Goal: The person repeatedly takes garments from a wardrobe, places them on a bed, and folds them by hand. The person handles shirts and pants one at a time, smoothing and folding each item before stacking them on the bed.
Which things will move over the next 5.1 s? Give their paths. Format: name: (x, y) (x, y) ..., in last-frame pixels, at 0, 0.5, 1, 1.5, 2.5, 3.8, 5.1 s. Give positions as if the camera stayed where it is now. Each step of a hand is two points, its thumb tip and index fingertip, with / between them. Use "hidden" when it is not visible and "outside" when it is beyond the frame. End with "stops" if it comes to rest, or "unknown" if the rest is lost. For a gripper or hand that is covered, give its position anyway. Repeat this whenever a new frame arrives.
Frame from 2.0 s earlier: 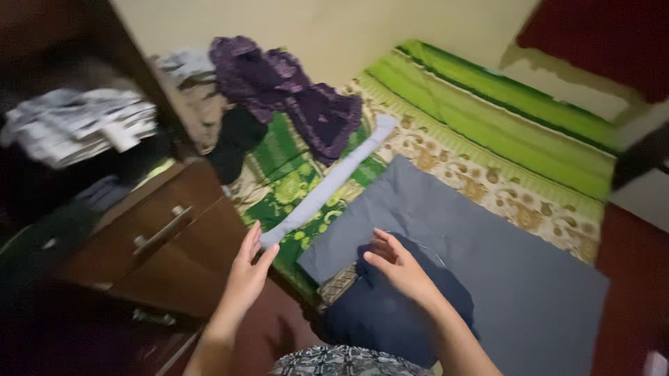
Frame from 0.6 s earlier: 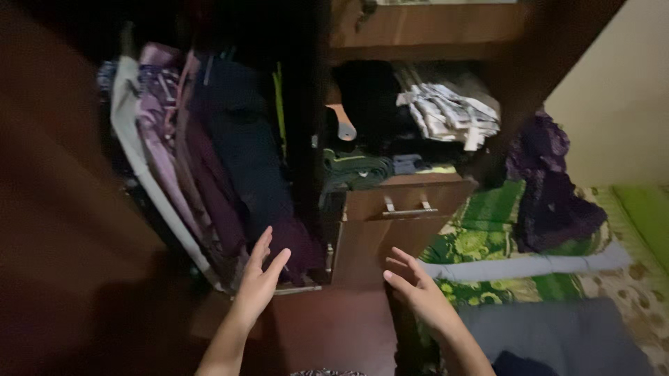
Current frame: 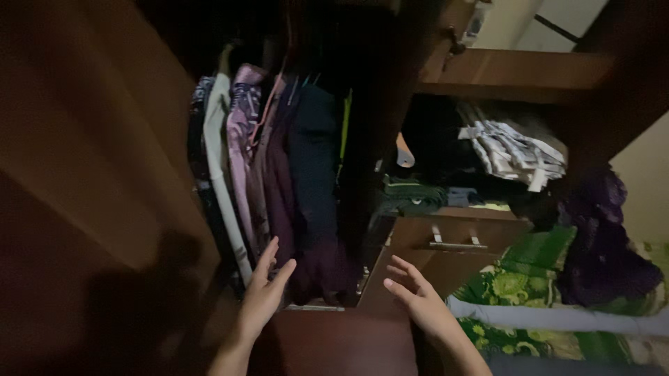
dark navy shorts on wire hanger: (314, 162) (314, 162) (314, 162) (314, 162) (314, 162) (352, 196) (507, 327)
left hand: (293, 260)/(274, 238) (266, 258)/(248, 236) (245, 251)/(227, 230) (246, 230)/(232, 208) (322, 154)/(305, 126) (350, 170)/(343, 143) (467, 218)/(448, 196)
right hand: (388, 280)/(394, 260) (348, 268)/(355, 243) (319, 241)/(328, 214) (314, 197)/(324, 170) (335, 136)/(351, 118) (363, 127)/(366, 96) (584, 339)/(582, 305)

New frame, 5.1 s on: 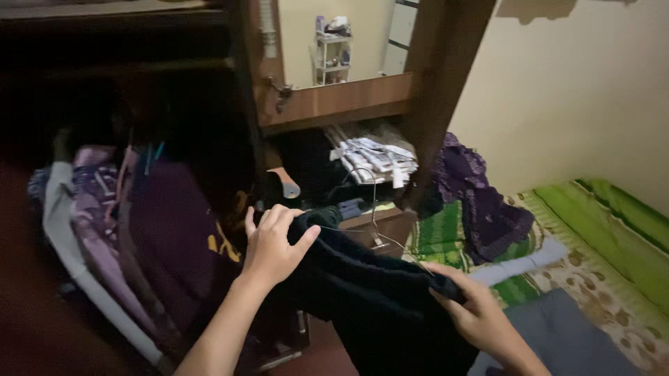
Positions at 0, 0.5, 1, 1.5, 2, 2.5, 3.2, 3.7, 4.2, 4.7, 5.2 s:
dark navy shorts on wire hanger: (382, 308) (505, 316) (628, 369) outside outside outside outside outside outside stops
left hand: (315, 230)/(301, 215) (414, 242)/(403, 230) (515, 294)/(493, 269) (538, 344)/(519, 318) outside/(484, 353) outside/(461, 364) (479, 375)/(467, 361) (515, 350)/(511, 336) (526, 355)/(523, 332) (525, 346)/(521, 322) (519, 325)/(514, 297)
right hand: (432, 293)/(424, 266) (547, 321)/(543, 291) outside outside outside outside outside outside outside outside outside

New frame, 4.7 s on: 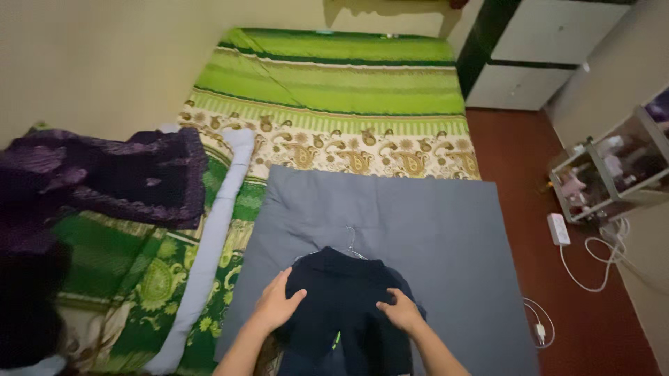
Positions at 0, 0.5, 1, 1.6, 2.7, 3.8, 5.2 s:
left hand: (302, 293)/(286, 268) (277, 301)/(256, 272) (245, 340)/(217, 312) outside outside unknown
right hand: (379, 305)/(390, 290) (353, 295)/(362, 275) (328, 294)/(331, 271) (248, 352)/(242, 316) outside unknown

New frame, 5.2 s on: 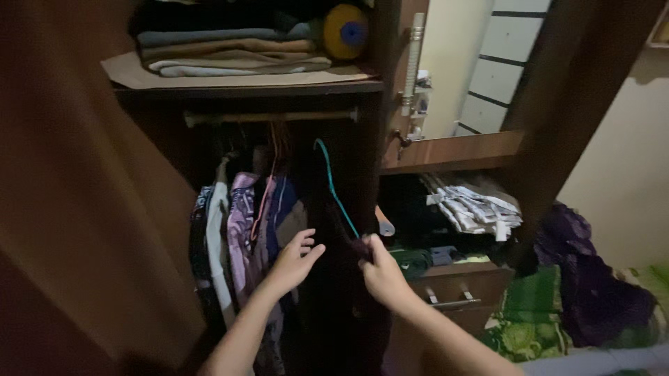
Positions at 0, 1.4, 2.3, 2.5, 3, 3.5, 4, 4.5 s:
maroon shirt on teal hanger: (345, 298) outside outside outside outside outside outside outside
left hand: (321, 247)/(312, 230) (489, 301)/(464, 295) outside outside outside outside outside outside
right hand: (360, 256)/(357, 243) outside outside outside outside outside outside outside

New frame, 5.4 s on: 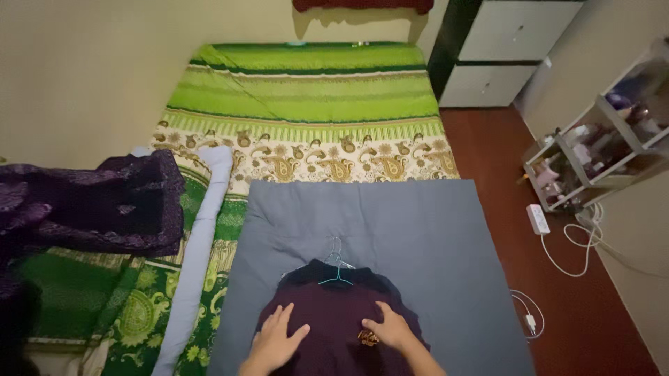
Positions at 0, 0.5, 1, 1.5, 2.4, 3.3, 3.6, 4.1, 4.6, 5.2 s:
left hand: (307, 327)/(288, 302) (306, 318)/(284, 292) (282, 320)/(255, 294) (256, 350)/(226, 327) outside outside unknown
right hand: (364, 322)/(379, 301) (358, 327)/(371, 304) (338, 324)/(349, 296) (319, 328)/(326, 296) outside/(216, 375) outside outside unknown

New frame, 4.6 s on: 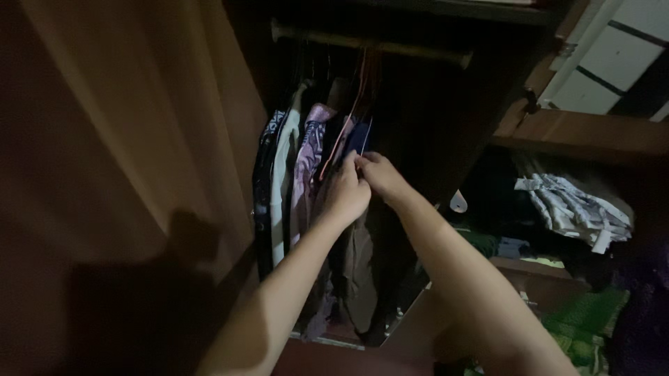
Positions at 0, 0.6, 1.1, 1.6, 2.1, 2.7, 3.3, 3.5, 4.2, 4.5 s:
brown pants on wire hanger: (359, 256) (391, 262) (405, 283) (445, 365) outside outside outside outside outside outside
left hand: (362, 177)/(350, 148) (379, 197)/(371, 175) (386, 171)/(370, 143) (423, 224)/(397, 222) (538, 310)/(494, 307) outside outside outside outside outside
right hand: (356, 155)/(354, 156) (407, 137)/(397, 135) (443, 215)/(452, 238) (594, 340)/(567, 354) outside outside unknown

